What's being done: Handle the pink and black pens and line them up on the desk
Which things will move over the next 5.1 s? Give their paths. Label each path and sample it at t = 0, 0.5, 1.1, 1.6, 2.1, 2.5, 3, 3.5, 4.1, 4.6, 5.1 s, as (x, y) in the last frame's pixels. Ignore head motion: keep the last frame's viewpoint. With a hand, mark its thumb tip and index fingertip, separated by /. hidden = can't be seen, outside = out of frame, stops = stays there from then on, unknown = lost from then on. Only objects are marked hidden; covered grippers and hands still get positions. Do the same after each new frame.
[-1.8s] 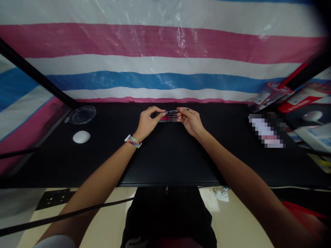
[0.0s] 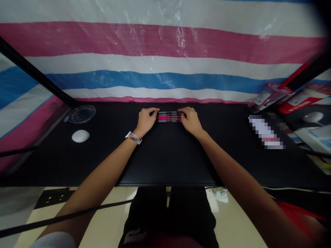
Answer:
black pen: (169, 112) (169, 112) (169, 112) (169, 112) (169, 112) (169, 112) (169, 112) (169, 112) (169, 116) (170, 117) (165, 118)
left hand: (156, 112)/(161, 110) (157, 112)/(160, 109) (157, 112)/(160, 109) (158, 112)/(161, 109) (156, 111)/(160, 107) (158, 111)/(161, 106) (159, 111)/(162, 105) (161, 114)/(165, 110) (161, 119)/(166, 113) (163, 116)/(166, 113) (160, 116)/(165, 115)
right hand: (183, 114)/(176, 111) (183, 113)/(177, 109) (184, 114)/(177, 109) (183, 114)/(177, 109) (184, 114)/(176, 109) (182, 115)/(176, 108) (181, 115)/(175, 107) (178, 117)/(174, 108) (178, 117)/(173, 111) (178, 119)/(172, 113) (168, 126)/(166, 129)

